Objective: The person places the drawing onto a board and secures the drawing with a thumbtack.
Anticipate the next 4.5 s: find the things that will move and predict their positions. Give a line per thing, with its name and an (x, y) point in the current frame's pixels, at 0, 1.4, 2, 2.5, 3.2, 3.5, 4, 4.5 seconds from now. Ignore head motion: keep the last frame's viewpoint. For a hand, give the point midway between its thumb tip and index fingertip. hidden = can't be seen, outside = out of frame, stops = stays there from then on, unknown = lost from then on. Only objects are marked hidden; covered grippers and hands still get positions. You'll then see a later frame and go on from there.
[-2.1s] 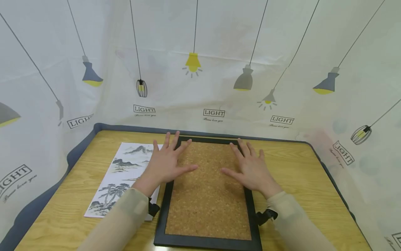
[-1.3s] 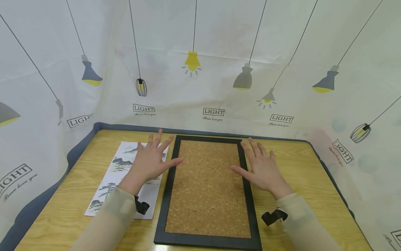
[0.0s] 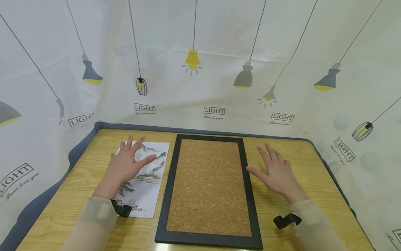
landscape drawing on white paper: (133, 176) (133, 176) (133, 176) (137, 175) (138, 175) (137, 177) (134, 175) (134, 167)
right hand: (251, 155) (261, 161) (263, 164) (262, 171) (263, 177) (263, 177) (262, 175) (262, 171)

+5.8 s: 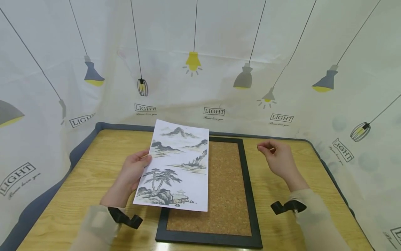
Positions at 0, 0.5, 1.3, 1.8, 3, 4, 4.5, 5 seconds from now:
landscape drawing on white paper: (176, 165) (191, 171) (205, 177) (211, 179) stops
small thumbtack: (258, 147) (251, 138) (236, 134) (229, 135) (209, 144) (209, 147) stops
left hand: (155, 151) (169, 156) (184, 161) (188, 165) (186, 167) stops
right hand: (255, 146) (250, 138) (235, 133) (228, 134) (209, 142) (208, 146) stops

